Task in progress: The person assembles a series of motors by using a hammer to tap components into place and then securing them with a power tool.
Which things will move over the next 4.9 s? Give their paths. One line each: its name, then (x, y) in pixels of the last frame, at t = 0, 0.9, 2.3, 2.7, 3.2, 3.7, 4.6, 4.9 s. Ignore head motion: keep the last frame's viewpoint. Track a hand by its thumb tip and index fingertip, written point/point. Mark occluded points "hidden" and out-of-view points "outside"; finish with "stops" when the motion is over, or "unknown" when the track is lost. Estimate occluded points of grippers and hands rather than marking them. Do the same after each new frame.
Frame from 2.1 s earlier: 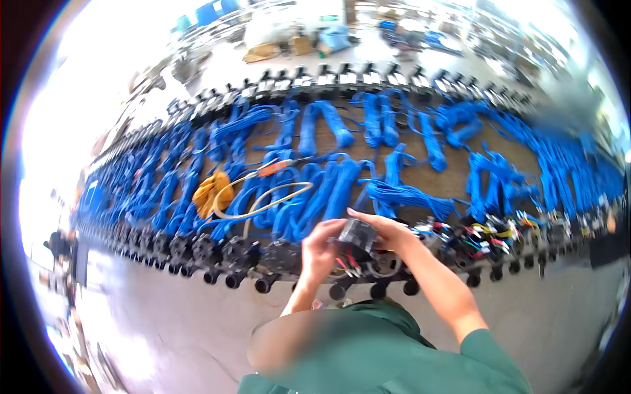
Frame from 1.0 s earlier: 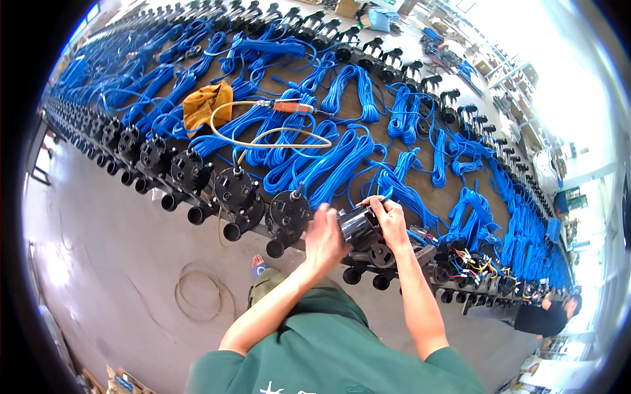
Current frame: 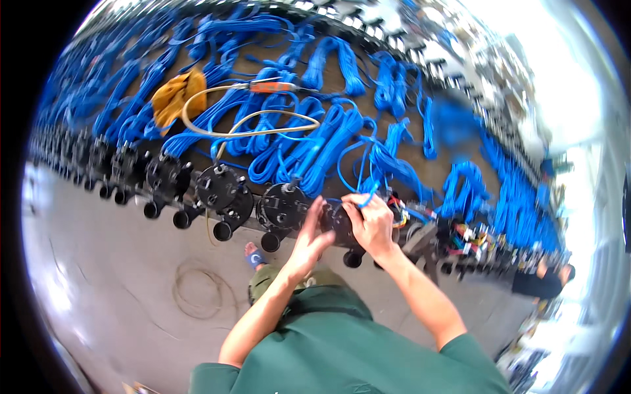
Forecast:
steel hammer with dark handle: (422, 242) (418, 252) (414, 238) (362, 227) (404, 231) (433, 237) (416, 250) (368, 264)
black motor cap with blue cable: (340, 224) (338, 230) (343, 226) (339, 224) (341, 227) (343, 228) (310, 243) (311, 244)
left hand: (333, 238)/(318, 197) (342, 227)/(337, 205) (351, 243)/(341, 195) (346, 251)/(342, 204) (348, 250)/(344, 203) (350, 248)/(341, 204) (324, 260)/(318, 244) (318, 262)/(312, 246)
right hand: (346, 203)/(349, 202) (412, 266)/(423, 265) (400, 262)/(399, 261) (361, 254)/(365, 250) (385, 253)/(383, 239) (405, 249)/(400, 244) (398, 268)/(396, 276) (365, 282)/(368, 283)

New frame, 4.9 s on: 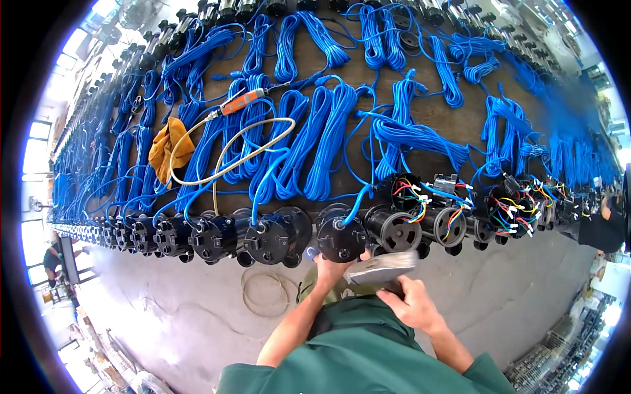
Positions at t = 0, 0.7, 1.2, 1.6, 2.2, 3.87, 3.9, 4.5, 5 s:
steel hammer with dark handle: (383, 272) (389, 264) (387, 262) (418, 258) (407, 266) hidden hidden (538, 227) (538, 227)
black motor cap with blue cable: (399, 190) (399, 190) (399, 190) (399, 190) (399, 190) (399, 190) (399, 190) (393, 161) (424, 191)
left hand: (352, 256)/(344, 240) (349, 254)/(339, 238) (352, 259)/(339, 239) (352, 258)/(338, 240) (351, 256)/(339, 242) (444, 145)/(438, 140) (435, 144)/(429, 137) (379, 162)/(386, 139) (396, 225)/(390, 184)
right hand: (381, 292)/(388, 289) (379, 282)/(380, 280) (379, 279)/(384, 285) (403, 278)/(409, 285) (395, 284)/(398, 289) (509, 199)/(506, 190) (507, 197)/(503, 192) (524, 154)/(522, 150) (434, 172)/(412, 177)

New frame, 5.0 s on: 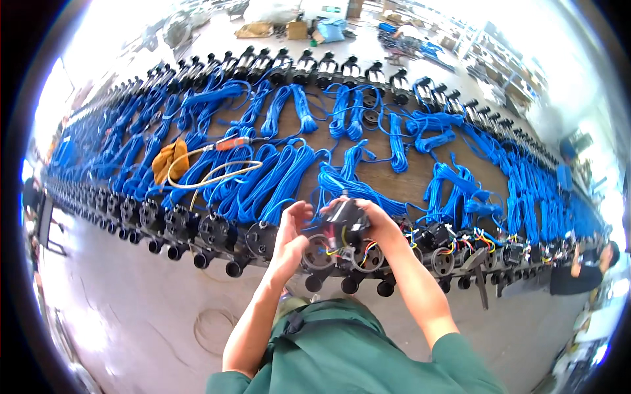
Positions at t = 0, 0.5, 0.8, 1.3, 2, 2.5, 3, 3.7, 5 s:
steel hammer with dark handle: (476, 266) (476, 266) (476, 266) (476, 266) (476, 266) (478, 264) (482, 270) (359, 253) (319, 246)
black motor cap with blue cable: (346, 223) (355, 217) (351, 238) (350, 240) (322, 252) (315, 265) (314, 264) (324, 260) (330, 248)
left hand: (311, 236)/(311, 205) (352, 248)/(345, 235) (335, 255)/(322, 234) (329, 259)/(310, 239) (325, 248)/(321, 229) (320, 254)/(315, 234) (320, 252)/(314, 233) (323, 253)/(319, 234) (334, 270)/(318, 231)
right hand: (346, 200)/(330, 204) (345, 193)/(332, 201) (341, 216)/(340, 218) (342, 215)/(345, 216) (321, 235)/(325, 229) (469, 273)/(483, 271) (481, 281)/(488, 287) (358, 276)/(370, 271) (331, 274)/(344, 276)

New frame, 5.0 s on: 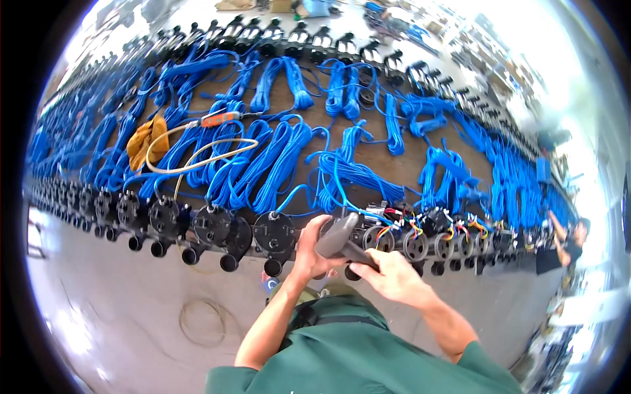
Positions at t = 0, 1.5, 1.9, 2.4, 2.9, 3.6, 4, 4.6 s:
steel hammer with dark handle: (340, 239) (387, 272) (398, 261) (381, 269) (395, 262) (412, 240) (446, 237) (458, 244)
black motor cap with blue cable: (331, 234) (314, 259) (316, 259) (328, 241) (332, 234) (334, 235) (327, 236) (334, 240)
left hand: (346, 260)/(329, 220) (327, 278)/(318, 261) (326, 276)/(315, 261) (327, 270)/(318, 269) (328, 269)/(318, 271) (348, 240)/(325, 213) (343, 244)/(300, 233) (338, 258)/(305, 261)
right hand: (354, 269)/(364, 269) (381, 289)/(384, 303) (383, 280)/(383, 293) (381, 292)/(387, 300) (389, 285)/(392, 293) (402, 265)/(401, 259) (437, 250)/(439, 246) (453, 255)/(461, 249)

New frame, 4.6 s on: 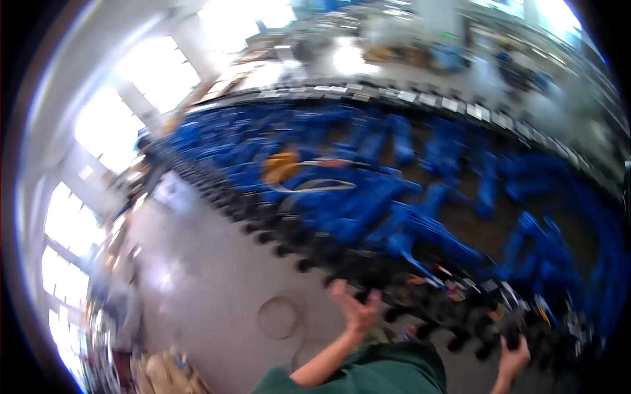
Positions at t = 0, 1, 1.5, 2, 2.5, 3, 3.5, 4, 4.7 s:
steel hammer with dark handle: (511, 326) (516, 337) stops
black motor cap with blue cable: (446, 273) (446, 273) (446, 273) (420, 253) (421, 265) (432, 269) (429, 275) (429, 281) (406, 289)
left hand: (374, 293)/(342, 281) (417, 281)/(412, 255) (394, 165)/(380, 158) (423, 244)/(422, 241) (408, 274)/(405, 254) (411, 266)/(421, 257) (423, 279)/(427, 277) (426, 298)/(418, 289) (409, 316)/(404, 276)
right hand: (504, 339)/(515, 335) (523, 347)/(532, 338) (468, 279)/(477, 269) (450, 286)/(463, 275) (424, 236)/(416, 247) (445, 241)/(438, 253) (438, 243)/(434, 257) (440, 252)/(440, 262) (424, 264)/(428, 269)

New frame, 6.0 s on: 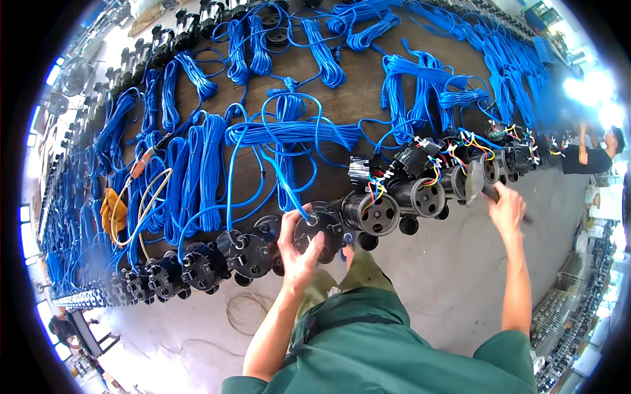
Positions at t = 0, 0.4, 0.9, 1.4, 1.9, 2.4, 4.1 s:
steel hammer with dark handle: (479, 184) (376, 242) (379, 232) (373, 220) (331, 239) (357, 241) (401, 225)
left hand: (321, 234)/(309, 208) (319, 239)/(305, 210) (320, 240)/(306, 210) (327, 232)/(308, 206) (346, 245)/(313, 205) (344, 242)/(309, 206) (338, 251)/(326, 240)
right hand: (488, 195)/(496, 193) (376, 268)/(380, 265) (377, 260)/(381, 260) (380, 252)/(392, 246) (347, 270)/(360, 259) (352, 270)/(357, 252) (391, 253)/(398, 267)

